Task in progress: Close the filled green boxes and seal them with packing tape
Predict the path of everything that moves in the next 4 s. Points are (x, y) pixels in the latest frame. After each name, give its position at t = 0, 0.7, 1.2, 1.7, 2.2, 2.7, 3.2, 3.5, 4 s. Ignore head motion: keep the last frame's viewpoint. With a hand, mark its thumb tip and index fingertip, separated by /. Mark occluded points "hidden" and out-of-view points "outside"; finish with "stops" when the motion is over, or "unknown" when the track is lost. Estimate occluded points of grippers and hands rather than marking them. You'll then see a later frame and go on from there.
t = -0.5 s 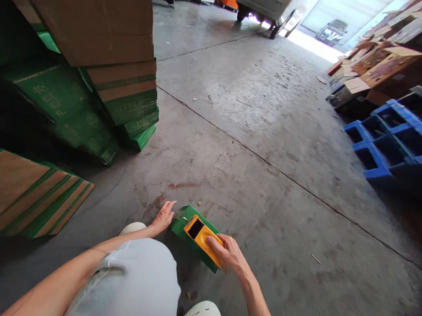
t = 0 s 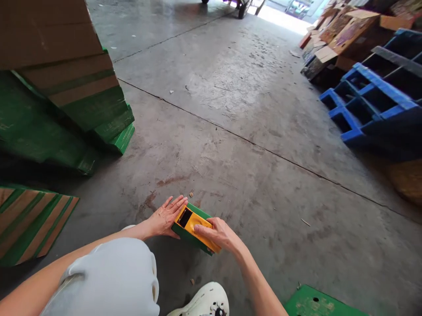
yellow tape dispenser: (197, 229) (223, 249) (234, 263) (256, 278) (263, 285) (260, 277) (230, 252) (245, 261) (235, 223)
small green cardboard box: (192, 227) (192, 227) (192, 227) (192, 227) (192, 227) (192, 227) (192, 227) (193, 228) (182, 236)
left hand: (179, 238)/(187, 202) (178, 241)/(194, 207) (190, 245)/(206, 218) (190, 245)/(207, 219) (190, 245)/(207, 219) (190, 245)/(207, 219) (192, 248)/(207, 217) (185, 227)/(184, 198) (172, 225)/(165, 225)
right hand: (194, 228)/(205, 235) (218, 246)/(232, 256) (235, 264)/(248, 274) (251, 272)/(268, 285) (260, 284)/(275, 298) (254, 272)/(267, 285) (227, 246)/(234, 255) (242, 253)/(247, 270) (237, 224)/(229, 233)

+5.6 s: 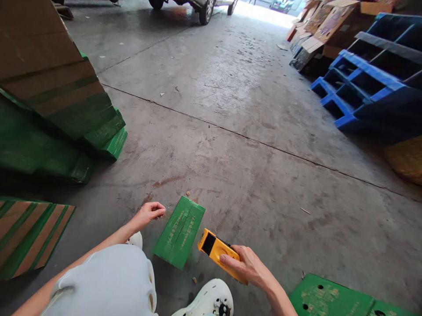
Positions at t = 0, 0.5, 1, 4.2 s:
yellow tape dispenser: (222, 255) (213, 248) (172, 219) outside
small green cardboard box: (179, 232) (179, 232) hidden (168, 224)
right hand: (219, 255)/(230, 265) (212, 249)/(221, 258) (172, 222)/(180, 231) outside

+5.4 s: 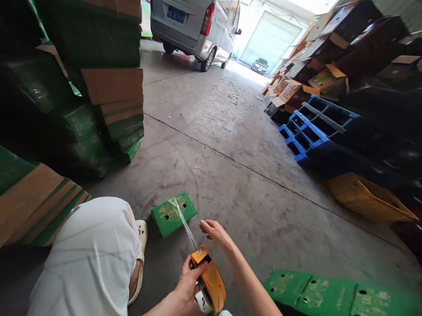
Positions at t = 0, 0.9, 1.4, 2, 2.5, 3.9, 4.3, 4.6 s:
yellow tape dispenser: (208, 279) (209, 278) (218, 287) (222, 288) stops
left hand: (207, 261)/(198, 256) (206, 264)/(201, 256) (202, 258)/(201, 262) (178, 223)/(184, 230) (183, 215)/(180, 219) (192, 240)/(200, 258) (186, 229)/(196, 236) (191, 235)/(195, 240)
right hand: (198, 221)/(203, 230) (206, 231)/(209, 246) (219, 283)/(214, 290) unknown

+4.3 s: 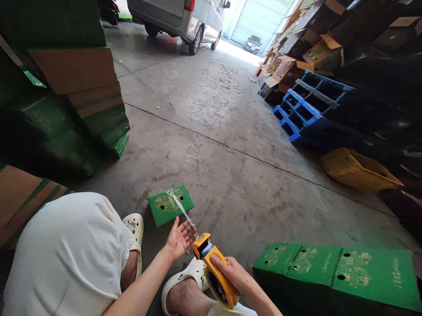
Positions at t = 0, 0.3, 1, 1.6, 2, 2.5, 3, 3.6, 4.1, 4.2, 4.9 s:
left hand: (180, 216)/(190, 221) (185, 221)/(190, 225) (197, 234)/(198, 230) (171, 212)/(179, 216) (191, 216)/(191, 224) (198, 225)/(195, 228) (183, 210)/(178, 206) (197, 238)/(201, 237) (201, 233)/(200, 235) (202, 233)/(200, 235) (177, 209)/(172, 210)
right hand: (209, 254)/(213, 274) (211, 256)/(215, 271) (212, 252)/(214, 275) (211, 254)/(214, 275) (213, 257)/(216, 272) (214, 258)/(216, 271) (214, 260)/(215, 274) (213, 262)/(214, 274) (215, 257)/(213, 268) (216, 257)/(214, 269) (216, 262)/(214, 274)

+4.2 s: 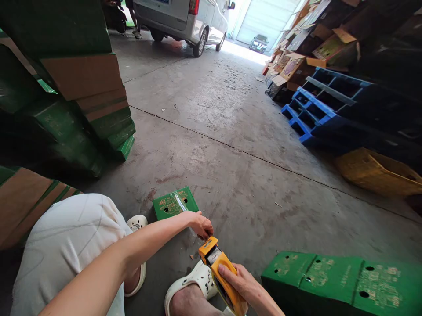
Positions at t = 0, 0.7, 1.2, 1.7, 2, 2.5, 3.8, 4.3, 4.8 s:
yellow tape dispenser: (222, 273) (222, 277) (220, 279) (219, 277) (218, 279) (219, 282) hidden (220, 288) (217, 284)
left hand: (205, 239)/(203, 241) (180, 212)/(175, 213) (203, 241)/(202, 241) (206, 240)/(202, 240) (195, 230)/(195, 239) (176, 230)/(170, 203) (173, 229)/(177, 197) (176, 227)/(177, 198) (176, 225)/(177, 197)
right hand: (220, 265)/(218, 278) (219, 271)/(218, 283) (217, 275)/(215, 285) (215, 271)/(215, 284) (214, 271)/(216, 287) (214, 273)/(217, 289) unknown

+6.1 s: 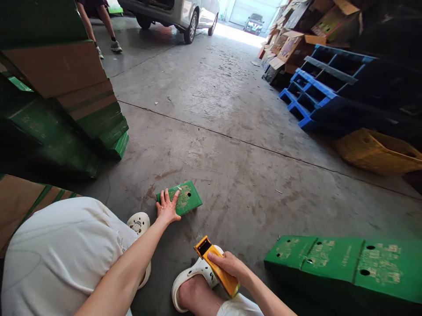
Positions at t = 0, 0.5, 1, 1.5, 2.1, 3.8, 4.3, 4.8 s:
yellow tape dispenser: (218, 266) (213, 251) (202, 224) (197, 209) (192, 201) (186, 195) (192, 196) (199, 197)
small green cardboard box: (179, 200) (178, 198) (177, 190) (176, 183) (175, 179) (172, 172) (173, 176) (171, 172)
right hand: (208, 255)/(218, 266) (205, 243)/(214, 256) (200, 219)/(200, 228) (197, 205)/(195, 214) (193, 198)/(189, 204) (181, 186)/(182, 196) unknown

